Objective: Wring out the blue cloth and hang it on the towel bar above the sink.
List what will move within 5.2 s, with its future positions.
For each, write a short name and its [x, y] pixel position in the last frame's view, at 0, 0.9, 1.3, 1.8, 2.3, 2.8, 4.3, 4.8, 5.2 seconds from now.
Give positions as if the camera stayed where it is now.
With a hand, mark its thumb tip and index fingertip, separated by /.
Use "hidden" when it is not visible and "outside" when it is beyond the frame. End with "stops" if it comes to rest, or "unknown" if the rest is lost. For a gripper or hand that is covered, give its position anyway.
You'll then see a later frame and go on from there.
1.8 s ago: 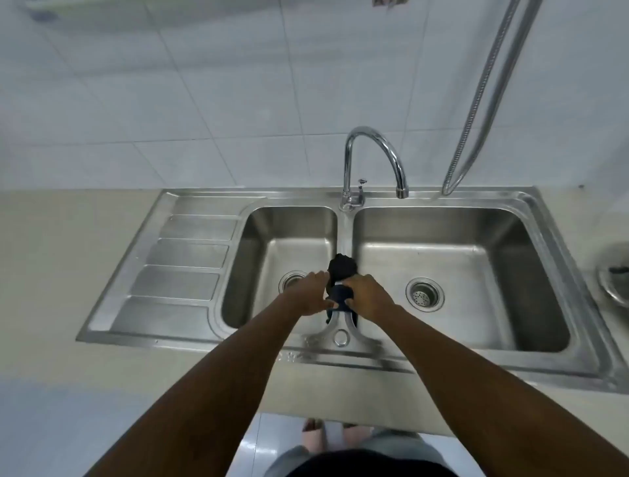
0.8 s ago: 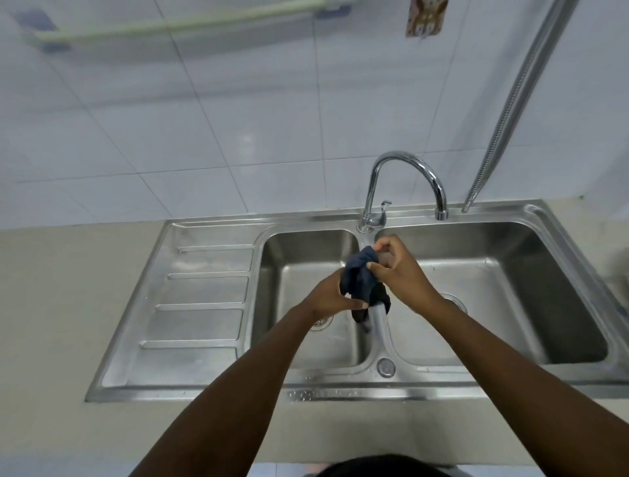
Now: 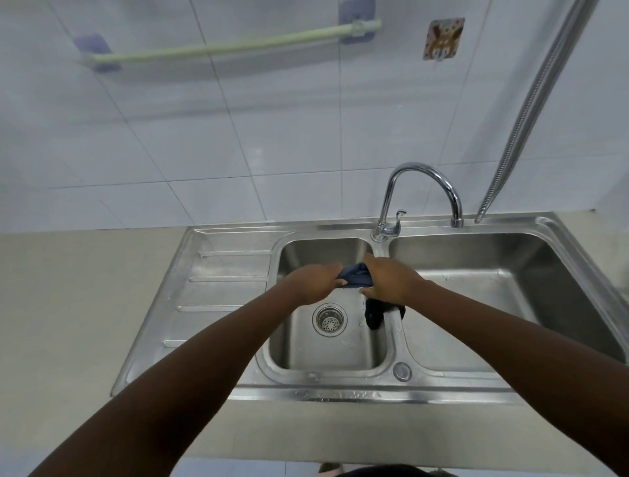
blue cloth: [355, 276] [347, 266] [350, 258] [343, 259] [348, 258] [349, 263] [360, 271] [392, 272] [348, 259]
left hand: [343, 280]/[335, 276] [334, 268]/[324, 264] [325, 259]/[321, 256] [339, 264]/[328, 273] [330, 256]/[323, 253] [328, 260]/[323, 258] [341, 254]/[339, 268] [327, 216]/[323, 233] [280, 235]/[290, 236]
right hand: [363, 289]/[366, 271] [363, 272]/[366, 268] [349, 273]/[359, 276] [372, 266]/[358, 260] [354, 270]/[368, 273] [350, 282]/[361, 283] [373, 251]/[376, 255] [396, 253]/[412, 254] [409, 226]/[405, 233]

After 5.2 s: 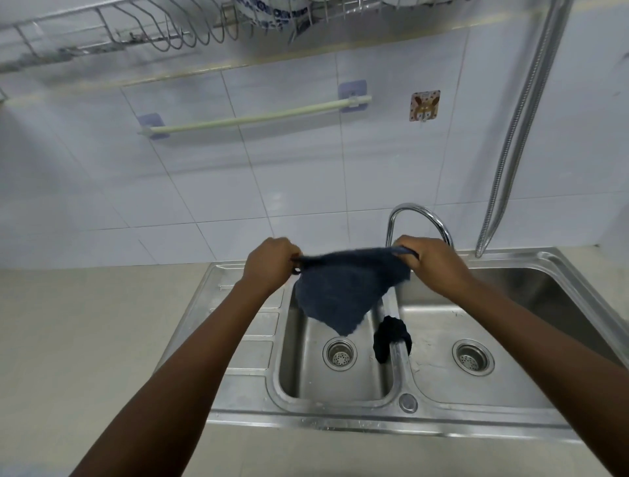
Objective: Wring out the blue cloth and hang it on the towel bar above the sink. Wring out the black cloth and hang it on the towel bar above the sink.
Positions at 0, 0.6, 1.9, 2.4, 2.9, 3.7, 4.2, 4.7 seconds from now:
blue cloth: [347, 285] [342, 298] [252, 152] [248, 148] [222, 147] stops
left hand: [289, 265]/[298, 266] [262, 272]/[268, 266] [197, 114]/[182, 102] [190, 134]/[190, 132] [163, 140]/[163, 123] [259, 183]/[253, 163] [360, 297]/[358, 279] [360, 340]/[359, 330]
right hand: [399, 256]/[396, 262] [390, 260]/[381, 262] [274, 102]/[280, 99] [261, 110]/[273, 115] [243, 128]/[248, 115] [314, 175]/[311, 152] [403, 303]/[400, 285] [395, 343]/[387, 323]

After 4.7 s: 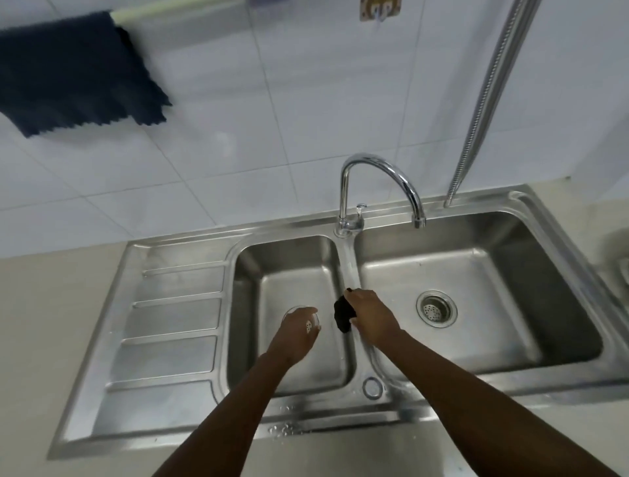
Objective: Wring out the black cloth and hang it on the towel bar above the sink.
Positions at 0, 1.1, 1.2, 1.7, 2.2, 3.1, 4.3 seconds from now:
black cloth: [345, 312] [363, 306] [363, 310] [340, 328] [324, 297] [301, 290] [295, 287]
left hand: [316, 327]/[315, 313] [380, 326]/[381, 292] [369, 327]/[371, 314] [347, 341]/[353, 328] [309, 297]/[304, 297] [293, 304]/[282, 304] [281, 283]/[273, 280]
right hand: [356, 322]/[347, 299] [374, 289]/[363, 270] [382, 290]/[368, 272] [368, 310]/[350, 291] [336, 306]/[350, 305] [323, 282]/[321, 269] [301, 300]/[316, 298]

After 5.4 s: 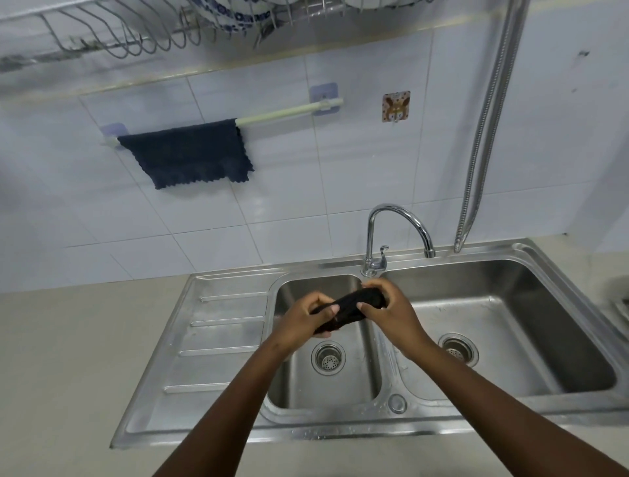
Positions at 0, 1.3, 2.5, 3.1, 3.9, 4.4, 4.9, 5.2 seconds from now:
black cloth: [349, 308] [346, 307] [337, 323] [285, 207] [264, 142] stops
left hand: [339, 309]/[334, 309] [332, 272]/[332, 270] [267, 287]/[274, 281] [194, 173]/[201, 180] [217, 112]/[222, 112] [217, 106]/[209, 117] [206, 121]/[210, 111] [207, 137]/[204, 117]
right hand: [360, 305]/[361, 286] [360, 293]/[364, 300] [381, 284]/[380, 280] [345, 155]/[343, 158] [306, 106]/[305, 106] [290, 105]/[296, 98] [291, 113]/[299, 103] [311, 122]/[314, 100]

